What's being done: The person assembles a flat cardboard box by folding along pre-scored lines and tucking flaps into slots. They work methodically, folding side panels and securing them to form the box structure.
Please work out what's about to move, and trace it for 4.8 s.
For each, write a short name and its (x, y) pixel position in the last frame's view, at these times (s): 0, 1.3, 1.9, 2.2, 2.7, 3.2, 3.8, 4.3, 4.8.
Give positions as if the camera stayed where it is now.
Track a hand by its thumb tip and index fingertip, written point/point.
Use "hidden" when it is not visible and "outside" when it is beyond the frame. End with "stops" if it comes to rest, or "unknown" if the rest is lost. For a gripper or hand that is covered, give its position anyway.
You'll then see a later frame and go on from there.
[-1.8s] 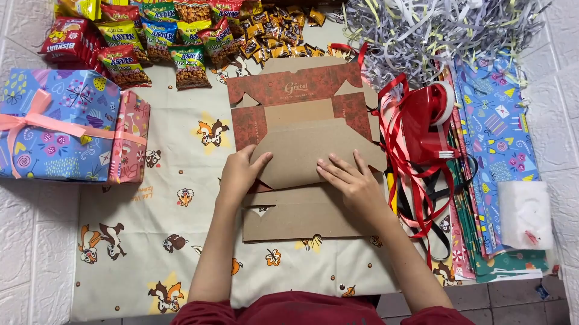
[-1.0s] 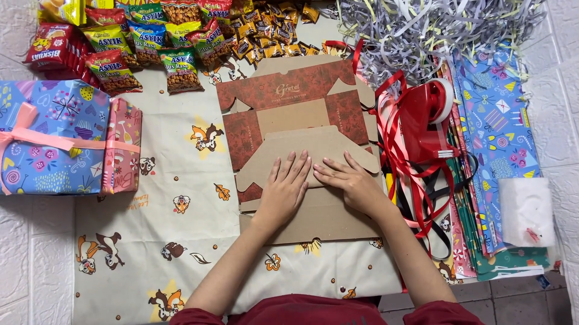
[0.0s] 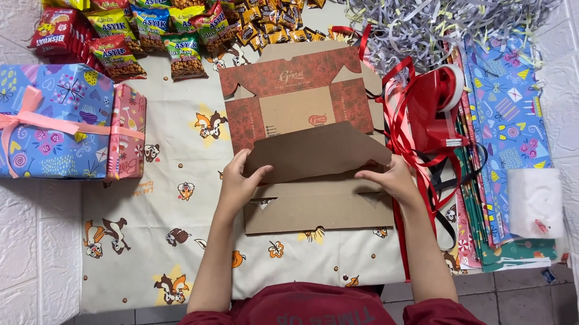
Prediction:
red and brown cardboard box blank: (301, 122) (300, 120) (309, 109) stops
left hand: (270, 170)/(260, 164) (293, 165)/(286, 142) (292, 127)/(300, 132) (301, 128)/(306, 129) (308, 130)/(312, 142) (316, 134)/(316, 136) (302, 142)/(307, 156) (307, 144)/(309, 158) (303, 150)/(305, 161)
right hand: (354, 177)/(361, 162) (331, 168)/(317, 163) (344, 133)/(351, 121) (342, 126)/(345, 129) (333, 135)/(332, 137) (339, 127)/(337, 141) (337, 141)/(334, 153) (327, 146)/(328, 153) (322, 154)/(320, 160)

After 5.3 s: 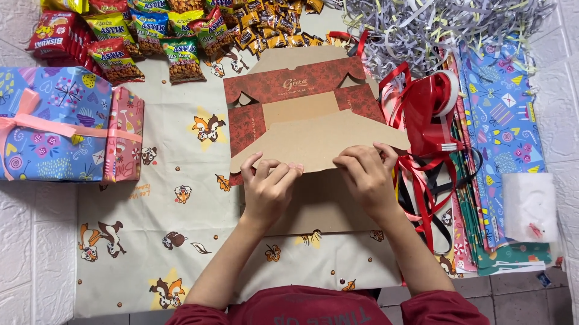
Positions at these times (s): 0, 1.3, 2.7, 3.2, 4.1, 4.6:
red and brown cardboard box blank: (304, 117) (314, 123) (305, 138) (305, 132) (342, 69) (309, 142)
left hand: (293, 164)/(296, 175) (224, 161)/(218, 158) (259, 176)/(253, 165) (297, 189)/(306, 176) (230, 161)/(220, 144) (256, 145)/(242, 137)
right hand: (339, 160)/(338, 161) (400, 195)/(416, 122) (372, 177)/(365, 163) (331, 189)/(312, 189) (573, 57)/(565, 66) (417, 67)/(430, 43)

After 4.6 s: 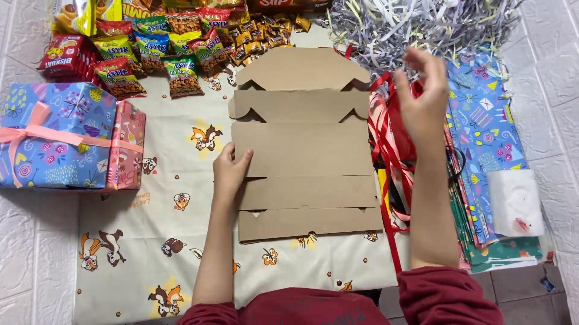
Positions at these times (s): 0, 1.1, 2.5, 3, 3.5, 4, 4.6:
left hand: (252, 150)/(239, 144) (331, 200)/(340, 183) (329, 181)/(332, 164) (332, 184)/(337, 160) (332, 185)/(339, 162) (331, 182)/(346, 172) (332, 187)/(345, 169)
right hand: (395, 72)/(405, 52) (374, 187)/(373, 179) (332, 206)/(326, 197) (354, 201)/(342, 185) (352, 203)/(343, 180) (348, 201)/(341, 183) (356, 215)/(344, 191)

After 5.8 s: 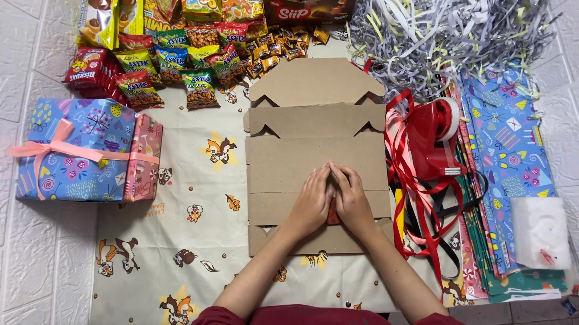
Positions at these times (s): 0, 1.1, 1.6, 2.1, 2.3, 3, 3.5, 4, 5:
left hand: (331, 191)/(330, 167) (286, 232)/(277, 220) (265, 211)/(263, 203) (266, 211)/(258, 192) (265, 212)/(250, 184) (294, 229)/(292, 204) (287, 209)/(292, 200) (288, 209)/(275, 159) (287, 212)/(291, 143)
right hand: (341, 188)/(331, 165) (317, 200)/(310, 200) (321, 197)/(305, 196) (296, 215)/(289, 203) (296, 215)/(290, 203) (313, 199)/(303, 182) (309, 204)/(302, 211) (305, 212)/(294, 214) (295, 242)/(293, 242)

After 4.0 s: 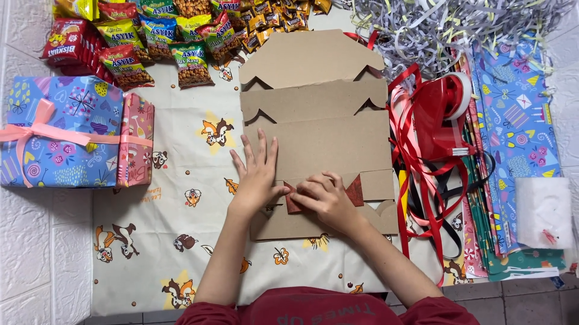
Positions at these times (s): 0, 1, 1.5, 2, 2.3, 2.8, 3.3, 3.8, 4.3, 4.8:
left hand: (288, 191)/(275, 139) (288, 194)/(290, 122) (287, 193)/(289, 122) (284, 185)/(289, 126) (285, 185)/(289, 126) (285, 184)/(289, 125) (285, 185)/(289, 129) (340, 185)/(356, 175) (348, 199)/(348, 192) (347, 202)/(362, 184)
right hand: (307, 194)/(295, 197) (296, 224)/(294, 224) (293, 226)/(291, 220) (304, 209)/(288, 189) (300, 209)/(284, 190) (298, 216)/(285, 196) (309, 233)/(294, 224) (385, 181)/(387, 156) (376, 179)/(382, 156) (381, 164)/(398, 148)

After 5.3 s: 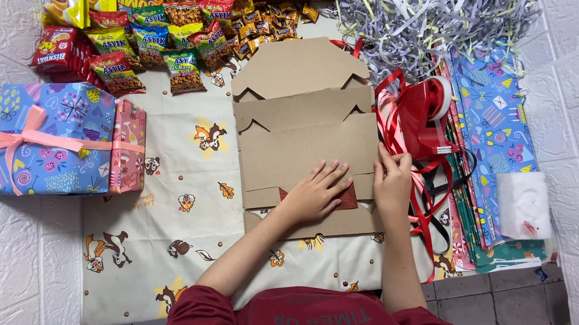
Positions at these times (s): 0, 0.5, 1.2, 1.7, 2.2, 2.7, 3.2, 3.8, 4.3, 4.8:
left hand: (341, 202)/(353, 181) (340, 201)/(353, 180) (339, 200)/(349, 180) (340, 203)/(340, 187) (332, 202)/(331, 150) (339, 204)/(331, 152) stops
right hand: (378, 163)/(381, 145) (364, 163)/(378, 146) (369, 156)/(379, 144) (337, 167)/(337, 147) (330, 178)/(324, 158) (358, 161)/(341, 139) (350, 153)/(333, 131) (352, 165)/(338, 140) (356, 178)/(342, 156) (358, 194)/(345, 172)

